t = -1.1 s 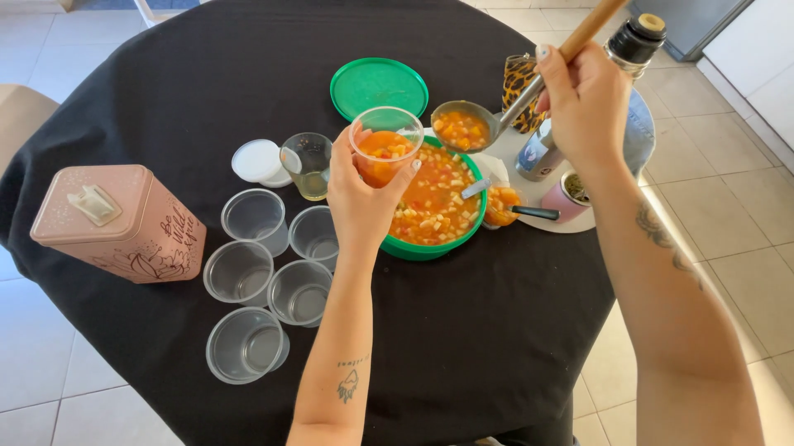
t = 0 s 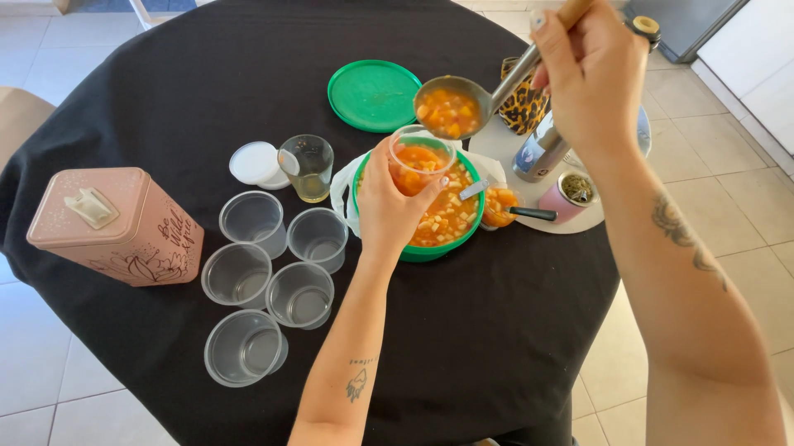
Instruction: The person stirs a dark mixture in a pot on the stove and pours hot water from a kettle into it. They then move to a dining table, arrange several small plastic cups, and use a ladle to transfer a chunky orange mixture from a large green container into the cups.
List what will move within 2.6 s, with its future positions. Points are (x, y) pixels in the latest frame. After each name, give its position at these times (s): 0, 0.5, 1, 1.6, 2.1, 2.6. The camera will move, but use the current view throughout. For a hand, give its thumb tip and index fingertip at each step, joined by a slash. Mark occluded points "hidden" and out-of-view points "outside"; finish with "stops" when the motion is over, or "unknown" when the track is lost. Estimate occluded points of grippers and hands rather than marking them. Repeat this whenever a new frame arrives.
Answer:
metal ladle with wooden handle: (519, 73) (489, 101) (477, 116) (477, 144) (504, 125) (523, 148)
clear plastic cup of orange mixture: (419, 162) (420, 166) (421, 159) (418, 160) (415, 155) (397, 148)
left hand: (440, 180)/(399, 138) (442, 181)/(398, 136) (442, 178)/(400, 137) (448, 179)/(394, 133) (441, 174)/(389, 130) (425, 166)/(376, 128)
right hand: (543, 12)/(543, 43) (503, 68)/(508, 74) (462, 122)/(478, 117) (458, 184)/(471, 168) (502, 172)/(515, 164) (545, 145)/(540, 147)

